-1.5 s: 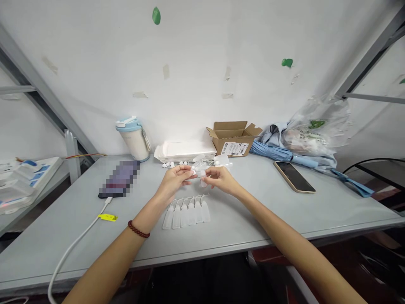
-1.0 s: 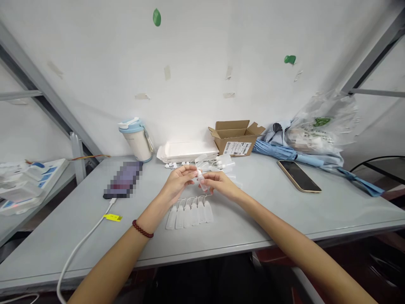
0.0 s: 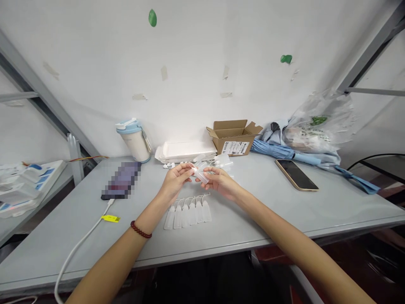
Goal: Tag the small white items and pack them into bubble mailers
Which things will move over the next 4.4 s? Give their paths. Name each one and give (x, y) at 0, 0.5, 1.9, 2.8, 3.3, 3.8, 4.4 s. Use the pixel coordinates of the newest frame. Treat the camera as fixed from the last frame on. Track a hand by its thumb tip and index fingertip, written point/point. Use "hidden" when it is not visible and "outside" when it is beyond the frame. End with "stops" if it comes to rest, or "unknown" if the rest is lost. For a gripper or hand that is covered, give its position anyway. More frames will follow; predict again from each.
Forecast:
left hand: (195, 169)/(194, 167) (197, 171)/(194, 167) (196, 170)/(195, 183) (197, 170)/(196, 184) (199, 173)/(197, 184) (201, 174)/(195, 187) (195, 170)/(194, 180)
right hand: (203, 173)/(205, 172) (203, 173)/(204, 175) (204, 176)/(199, 172) (205, 170)/(208, 179) (203, 172)/(204, 177) (203, 172)/(203, 180) (202, 176)/(198, 176)

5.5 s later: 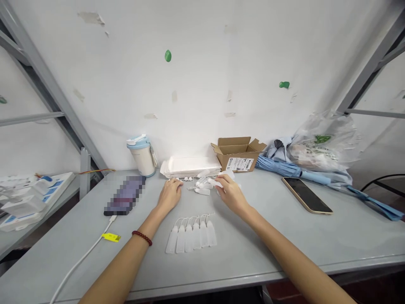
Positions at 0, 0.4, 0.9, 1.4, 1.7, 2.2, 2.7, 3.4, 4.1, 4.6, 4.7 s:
small translucent needle-tip bottle: (211, 234) (211, 234) (222, 231) (216, 200) (212, 198) (207, 198) stops
tiny white cap: hidden hidden hidden (185, 185) (201, 190) (201, 196) stops
left hand: (178, 187)/(184, 185) (179, 187)/(185, 183) (181, 188)/(184, 187) (185, 187)/(189, 185) (202, 192)/(201, 189) (204, 197)/(204, 200) (201, 197)/(199, 191) (204, 194)/(207, 194) (205, 197)/(206, 196) (203, 191)/(199, 204) (204, 193)/(201, 203)
right hand: (218, 185)/(212, 183) (217, 238)/(211, 238) (219, 232)/(218, 234) (212, 207)/(214, 207) (211, 204)/(212, 205) (211, 201)/(212, 203) (208, 195)/(209, 198) stops

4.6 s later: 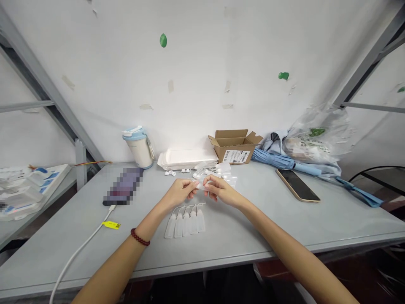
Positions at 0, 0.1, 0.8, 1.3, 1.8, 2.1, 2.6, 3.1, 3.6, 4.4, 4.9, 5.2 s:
small translucent needle-tip bottle: (202, 187) (202, 187) (202, 185) (201, 183) (202, 181) (201, 182) (204, 183) (206, 179) (217, 176) hidden hidden hidden
small translucent needle-tip bottle: (201, 222) (201, 222) (201, 222) (201, 222) (201, 222) (201, 222) (201, 222) (201, 222) (201, 222) (201, 222) (205, 221) (205, 200)
tiny white cap: (197, 185) (197, 185) (196, 184) (195, 182) (197, 180) (195, 181) (198, 184) (199, 178) (211, 173) hidden hidden hidden
tiny white cap: hidden hidden hidden hidden hidden hidden hidden hidden hidden (181, 181) (187, 182) (192, 184)
left hand: (200, 182)/(196, 194) (201, 183)/(198, 193) (200, 179)/(195, 192) (199, 180)/(196, 189) (200, 180)/(199, 185) (199, 176)/(196, 190) (202, 185)/(199, 188) (190, 180)/(192, 181) (168, 177)/(172, 173) (181, 183)/(182, 181) (192, 183)/(189, 182) (193, 181)/(190, 181)
right hand: (204, 184)/(206, 186) (205, 184)/(206, 187) (203, 186)/(205, 183) (205, 184)/(206, 191) (206, 180)/(209, 189) (205, 182)/(203, 186) (207, 181)/(213, 190) (209, 176)/(207, 180) (220, 173)/(215, 166) (202, 211)/(202, 213) (203, 225)/(200, 227) (200, 206)/(202, 204)

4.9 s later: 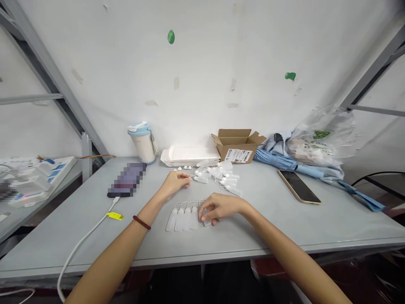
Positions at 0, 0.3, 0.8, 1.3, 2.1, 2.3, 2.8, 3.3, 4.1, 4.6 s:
small translucent needle-tip bottle: (206, 217) (206, 196) (203, 189) (202, 186) (204, 184) (205, 184) (204, 184) (205, 183) (202, 180) (203, 180)
tiny white cap: (189, 179) (194, 180) (198, 182) (197, 182) (199, 182) (200, 183) (199, 182) (200, 182) (196, 180) (197, 180)
left hand: (194, 180)/(191, 178) (195, 178)/(192, 178) (199, 181)/(197, 177) (201, 181)/(197, 181) (202, 178)/(201, 190) (203, 183)/(203, 188) (203, 180)/(199, 190) (202, 181)/(202, 186) (200, 175)/(196, 187) (203, 182)/(198, 182)
right hand: (203, 221)/(201, 222) (202, 202)/(203, 201) (202, 195)/(205, 194) (203, 188)/(206, 187) (205, 182)/(209, 183) (206, 183)/(210, 182) (206, 181)/(210, 182) (206, 179)/(211, 181) (206, 181)/(202, 179) (207, 179)/(207, 185)

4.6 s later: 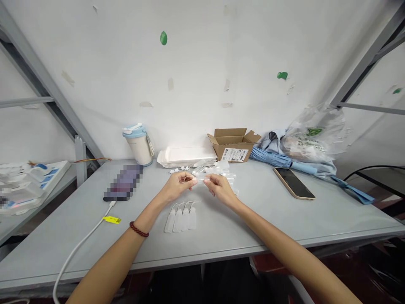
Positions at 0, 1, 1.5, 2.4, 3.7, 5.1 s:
small translucent needle-tip bottle: (201, 180) (202, 182) (214, 172) hidden hidden hidden
small translucent needle-tip bottle: (192, 220) (192, 220) (192, 220) (192, 220) (203, 196) (201, 184)
tiny white cap: (194, 180) (197, 181) (208, 170) hidden hidden hidden
tiny white cap: hidden hidden hidden (182, 177) (190, 178) (195, 181)
left hand: (200, 182)/(195, 183) (200, 179)/(193, 187) (179, 173)/(181, 173) (182, 180)/(184, 175) (193, 180)/(191, 177) (197, 182)/(198, 181)
right hand: (204, 179)/(204, 185) (203, 176)/(209, 187) (216, 166)/(214, 165) (199, 218)/(195, 215) (198, 202)/(200, 201) (203, 186)/(205, 184)

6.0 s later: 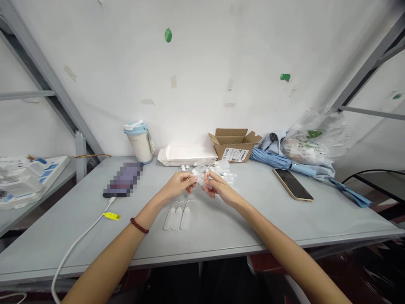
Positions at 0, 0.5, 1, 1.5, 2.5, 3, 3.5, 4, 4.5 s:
small translucent needle-tip bottle: (201, 181) (201, 180) (200, 179) (201, 178) (203, 176) (216, 172) hidden hidden hidden
left hand: (199, 177)/(195, 187) (199, 177)/(196, 186) (197, 173)/(194, 185) (198, 174)/(197, 179) (193, 175)/(192, 175) (179, 173)/(187, 166) (180, 174)/(186, 172) (180, 176)/(182, 174) (185, 174)/(182, 172)
right hand: (205, 181)/(207, 180) (205, 179)/(206, 178) (205, 181)/(200, 176) (204, 179)/(201, 176) (207, 174)/(204, 177) (217, 166)/(215, 159) (208, 176)/(205, 178) (192, 224)/(185, 222) (192, 227)/(188, 226)

